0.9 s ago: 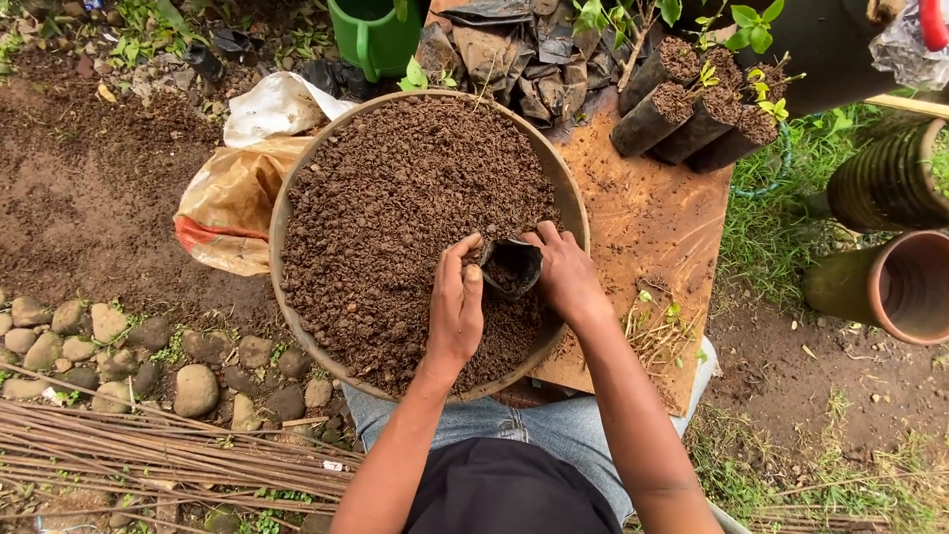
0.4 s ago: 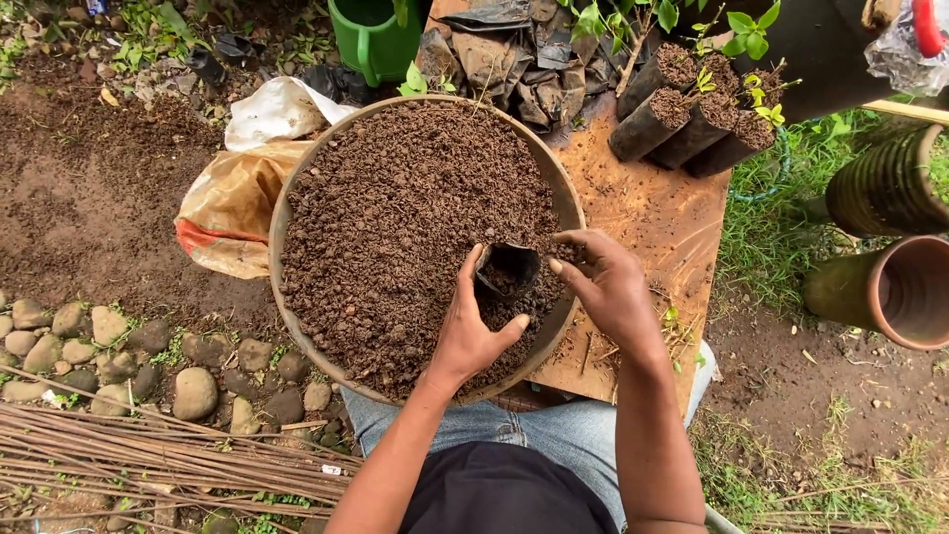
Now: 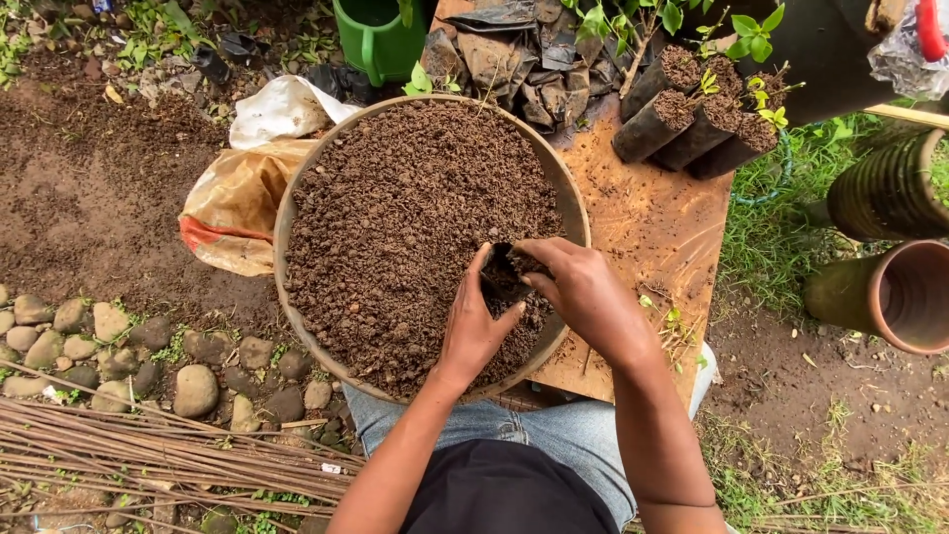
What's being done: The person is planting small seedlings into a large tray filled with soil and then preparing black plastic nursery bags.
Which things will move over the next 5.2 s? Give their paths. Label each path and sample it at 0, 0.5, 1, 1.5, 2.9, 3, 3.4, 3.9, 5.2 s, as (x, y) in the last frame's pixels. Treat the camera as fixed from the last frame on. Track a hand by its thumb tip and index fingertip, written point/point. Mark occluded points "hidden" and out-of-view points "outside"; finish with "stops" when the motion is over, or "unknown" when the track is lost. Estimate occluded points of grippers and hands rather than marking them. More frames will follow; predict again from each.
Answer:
right hand: (527, 278)/(515, 250) (522, 279)/(511, 262) (543, 217)/(539, 203) (517, 247)/(517, 234) (547, 255)/(543, 230) (556, 244)/(554, 219) (536, 278)/(521, 257) (523, 281)/(531, 273) (534, 287)/(506, 281)

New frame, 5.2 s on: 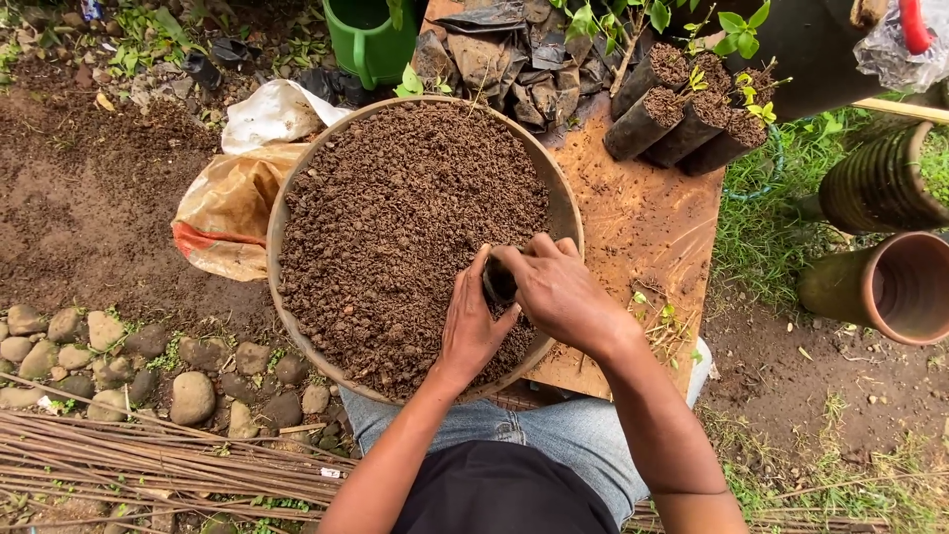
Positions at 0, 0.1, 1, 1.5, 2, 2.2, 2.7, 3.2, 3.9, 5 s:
black plastic nursery bag: (500, 277) (496, 279) (510, 273) (506, 274) (504, 274) (506, 275) (512, 272) (507, 271) (504, 273) (528, 275)
left hand: (519, 308)/(484, 243) (522, 308)/(487, 240) (527, 304)/(485, 236) (526, 307)/(487, 235) (523, 306)/(487, 241) (524, 307)/(487, 243) (505, 317)/(485, 220) (503, 313)/(506, 222) (511, 313)/(508, 221) (506, 271)/(490, 290)
right hand: (528, 284)/(500, 279) (525, 294)/(497, 294) (550, 302)/(546, 278) (524, 278)/(517, 257) (517, 284)/(506, 269) (528, 268)/(508, 256) (534, 335)/(533, 302) (537, 323)/(528, 310) (520, 275)/(502, 258) (497, 307)/(515, 263)

